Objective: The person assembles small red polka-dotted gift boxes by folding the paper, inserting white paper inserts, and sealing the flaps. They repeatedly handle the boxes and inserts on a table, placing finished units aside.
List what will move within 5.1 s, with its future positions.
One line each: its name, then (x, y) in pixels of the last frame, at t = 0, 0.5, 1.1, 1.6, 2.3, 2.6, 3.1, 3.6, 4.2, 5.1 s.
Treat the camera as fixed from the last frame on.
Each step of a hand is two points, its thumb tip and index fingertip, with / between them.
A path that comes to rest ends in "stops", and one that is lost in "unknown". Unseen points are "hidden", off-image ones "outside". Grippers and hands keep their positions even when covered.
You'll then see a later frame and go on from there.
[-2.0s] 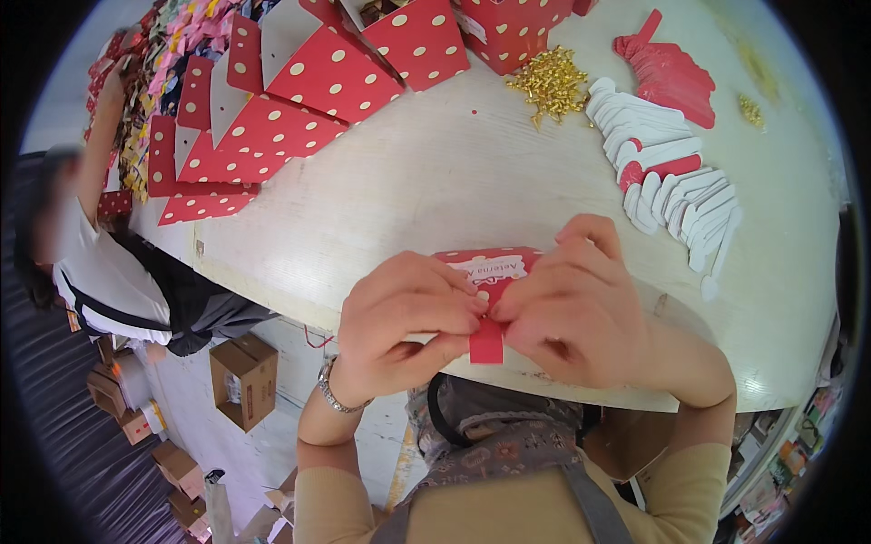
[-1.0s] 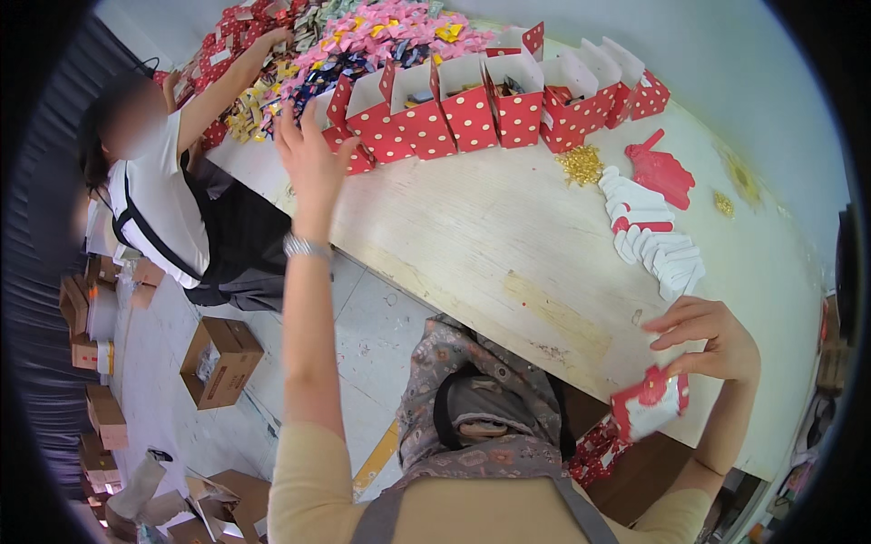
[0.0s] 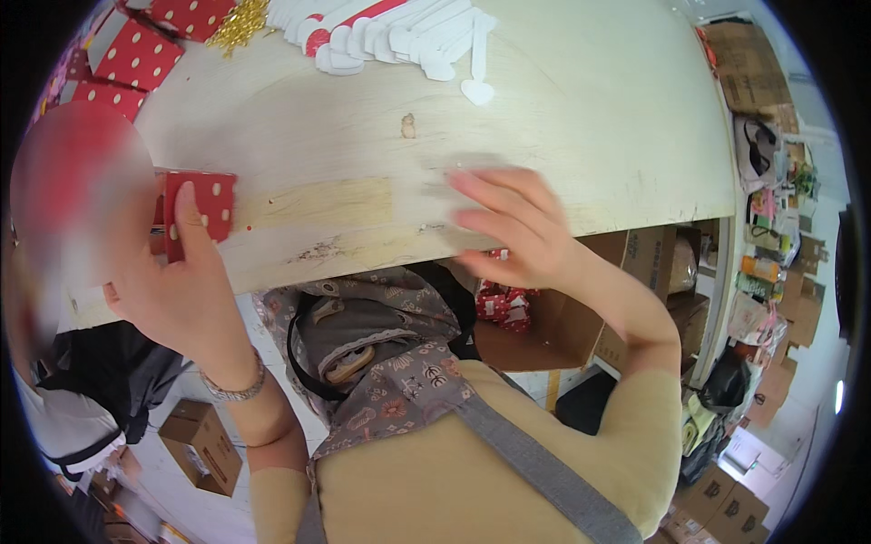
red polka-dot gift box: (191, 211) (195, 158) (233, 177) (228, 165) (232, 174) (235, 168) (238, 160) (243, 190) (246, 166) (222, 166)
red and white paper strip: (479, 57) (479, 57) (479, 57) (479, 57) (479, 57) (479, 57) (479, 57) (479, 57) (479, 57) (447, 205)
left hand: (190, 183)/(163, 181) (160, 203)/(139, 173) (166, 168)/(186, 182) (220, 188)/(176, 184) (266, 212)/(205, 192) (203, 192)/(178, 183) (173, 137)/(166, 126) (173, 171)/(190, 162) (181, 139)/(154, 120) (178, 177)/(169, 169)
right hand: (464, 251)/(465, 215) (239, 186)/(245, 119) (249, 129)/(259, 125) (225, 180)/(206, 112) (287, 227)/(289, 203) (272, 176)/(250, 97) (241, 107)/(242, 73) (261, 128)/(236, 136) (268, 142)/(260, 110) (482, 263)/(479, 242)

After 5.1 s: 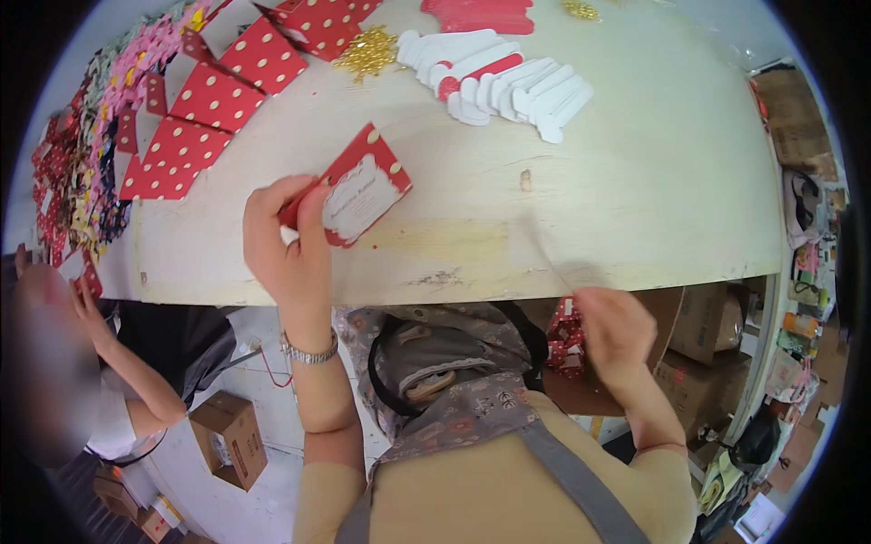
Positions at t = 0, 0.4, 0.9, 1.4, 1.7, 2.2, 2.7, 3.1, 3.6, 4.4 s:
red polka-dot gift box: (357, 190) (348, 189) (361, 177) (345, 177) (333, 175) (358, 162) (358, 164) (342, 174) (328, 178) (331, 165)
red and white paper strip: (547, 256) (299, 134) (338, 193) (300, 143) (329, 184) (376, 190) (335, 184) (335, 211) (316, 144) (314, 170)
small gold fastener: hidden hidden hidden (413, 81) hidden hidden hidden (347, 188) (339, 187) (326, 185)
left hand: (314, 191)/(306, 182) (315, 176)/(313, 166) (320, 192)/(319, 181) (319, 174)/(305, 165) (323, 180)/(313, 169) (349, 203)/(345, 187) (364, 201)/(331, 191) (354, 207)/(333, 202) (296, 185)/(317, 148) (303, 215)/(306, 191)
right hand: (567, 307)/(569, 289) (353, 176)/(360, 176) (408, 70)/(397, 66) (434, 80)/(420, 74) (367, 182)/(347, 176) (389, 196)/(370, 187) (393, 199)/(358, 180) (378, 199)/(368, 184) (359, 194)/(360, 176) (359, 199)/(357, 175)

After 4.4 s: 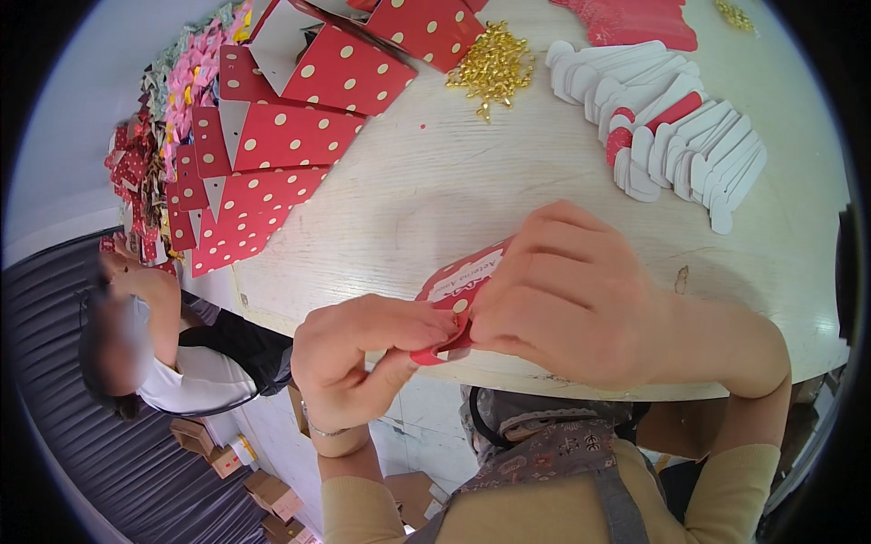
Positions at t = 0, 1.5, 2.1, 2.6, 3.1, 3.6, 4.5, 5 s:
red polka-dot gift box: (460, 288) (484, 324) (713, 477) hidden hidden hidden hidden hidden
red polka-dot gift box: (225, 245) (225, 245) (225, 245) (468, 279) (503, 267) (527, 254) (533, 273) (505, 209)
red and white paper strip: (441, 351) (469, 315) (716, 459) hidden hidden hidden hidden hidden
left hand: (427, 354)/(429, 334) (465, 316)/(452, 312) (221, 251)/(190, 258) (499, 385)/(388, 378) (454, 388)/(413, 324) (453, 268)/(446, 263) (462, 291)/(472, 282) (434, 291)/(396, 266)
right hand: (497, 337)/(496, 320) (500, 315)/(492, 318) (708, 429)/(696, 400) (490, 370)/(512, 326) (528, 344)/(549, 304) (535, 278)/(553, 241) (553, 286)/(526, 288) (537, 301)/(532, 267)

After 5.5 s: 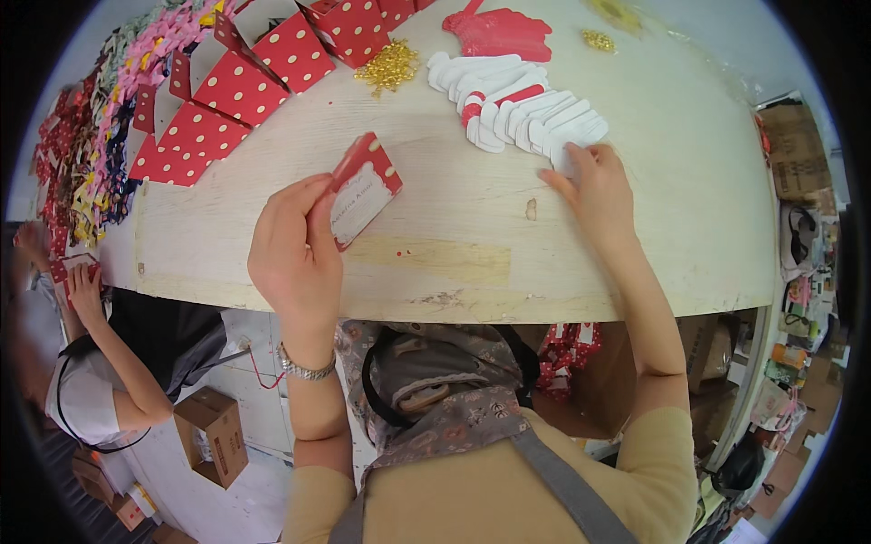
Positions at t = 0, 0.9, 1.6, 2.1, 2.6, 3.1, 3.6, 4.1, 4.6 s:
red polka-dot gift box: (357, 190) (340, 191) (340, 183) (326, 179) (328, 167) (328, 175) (352, 172) (299, 196) (302, 201)
red and white paper strip: (582, 143) (299, 132) (291, 169) (306, 171) (356, 218) (331, 139) (324, 125) (289, 182) (292, 193)
small gold fastener: hidden hidden hidden (332, 175) (333, 185) (334, 194) hidden hidden hidden
left hand: (321, 193)/(321, 178) (321, 183)/(308, 179) (316, 182)/(300, 173) (325, 185)/(311, 174) (333, 194)/(326, 191) (346, 200)/(323, 194) (323, 184)/(310, 175) (270, 195)/(282, 167) (267, 222)/(287, 181)
right hand: (558, 160)/(564, 148) (351, 183)/(355, 183) (428, 108)/(425, 103) (355, 188)/(346, 176) (355, 195)/(347, 181) (367, 196)/(350, 184) (354, 186)/(354, 159) (332, 217)/(339, 195) (323, 223)/(330, 206)

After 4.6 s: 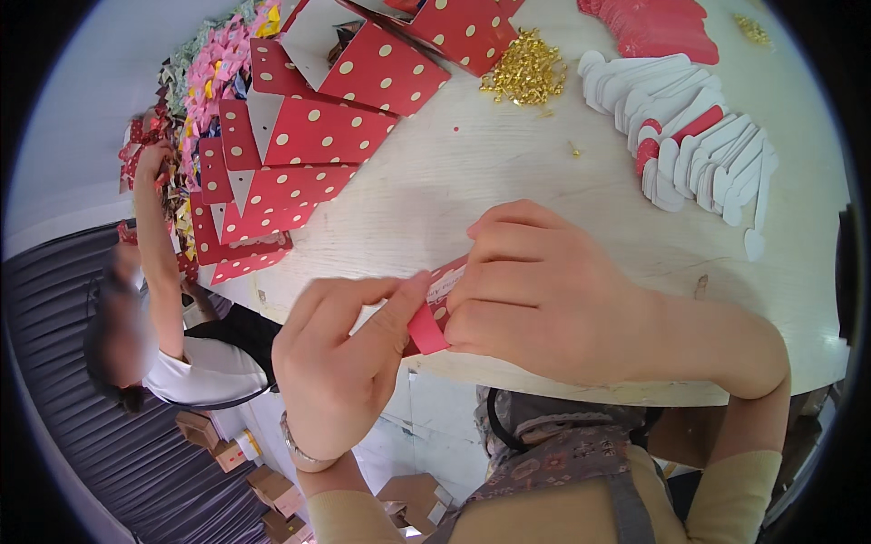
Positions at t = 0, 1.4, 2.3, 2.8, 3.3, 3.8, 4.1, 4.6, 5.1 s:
red polka-dot gift box: (438, 299) (468, 290) (487, 310) (703, 506) hidden hidden hidden hidden hidden
red polka-dot gift box: (242, 252) (242, 252) (242, 252) (239, 257) (469, 325) (506, 313) (512, 308) (528, 325) (528, 348)
red and white paper strip: (426, 328) (448, 351) (466, 292) hidden hidden hidden hidden hidden hidden
left hand: (399, 324)/(417, 283) (446, 337)/(445, 318) (452, 300)/(441, 295) (240, 270)/(228, 278) (444, 378)/(369, 352) (446, 292)/(455, 293) (445, 303)/(453, 281) (465, 290)/(469, 273) (470, 320)/(451, 277)
right hand: (467, 338)/(475, 327) (474, 339)/(473, 320) (480, 301)/(486, 294) (687, 438)/(680, 395) (514, 371)/(539, 312) (527, 314)/(568, 303) (536, 289)/(557, 269) (548, 282)/(528, 256) (558, 320)/(537, 302)

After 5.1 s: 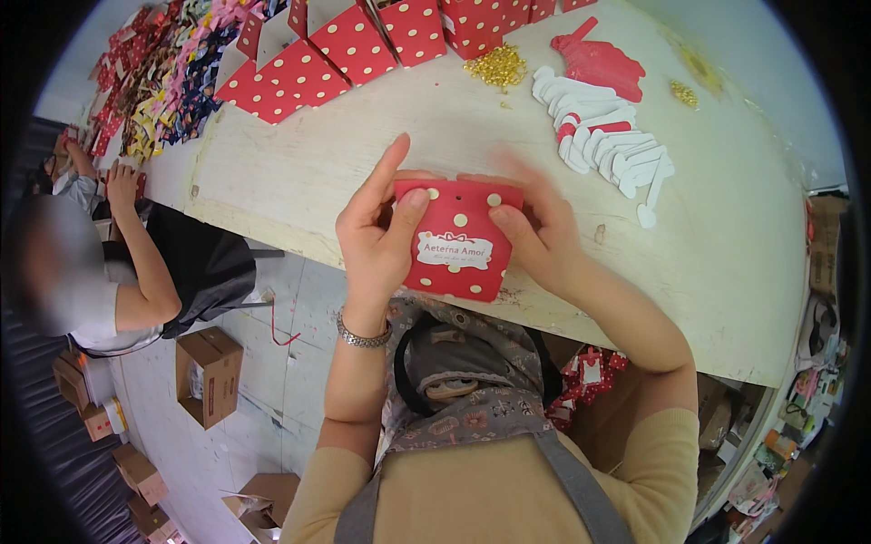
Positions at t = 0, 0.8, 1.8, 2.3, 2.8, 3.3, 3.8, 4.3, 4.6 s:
red polka-dot gift box: (456, 238) (453, 178) (458, 179) (451, 169) (471, 165) (476, 163) (478, 168) (475, 170) (453, 176)
red and white paper strip: (653, 194) (660, 193) (421, 123) (422, 152) (461, 184) (499, 156) (529, 163) (532, 170) (518, 185)
small gold fastener: hidden hidden (494, 99) (443, 171) (454, 181) (463, 189) (464, 186) stops
left hand: (419, 188)/(415, 150) (423, 165)/(407, 149) (436, 166)/(424, 156) (426, 175)/(416, 160) (447, 199)/(438, 188) (467, 206)/(447, 187) (475, 213)/(449, 188) (473, 217)/(449, 192) (462, 210)/(443, 181)
right hand: (489, 202)/(474, 186) (648, 228)/(650, 226) (502, 103)/(507, 103) (466, 196)/(456, 180) (474, 207)/(462, 187) (492, 203)/(473, 181) (496, 209)/(481, 189) (496, 212)/(486, 181) (474, 197)/(479, 167)

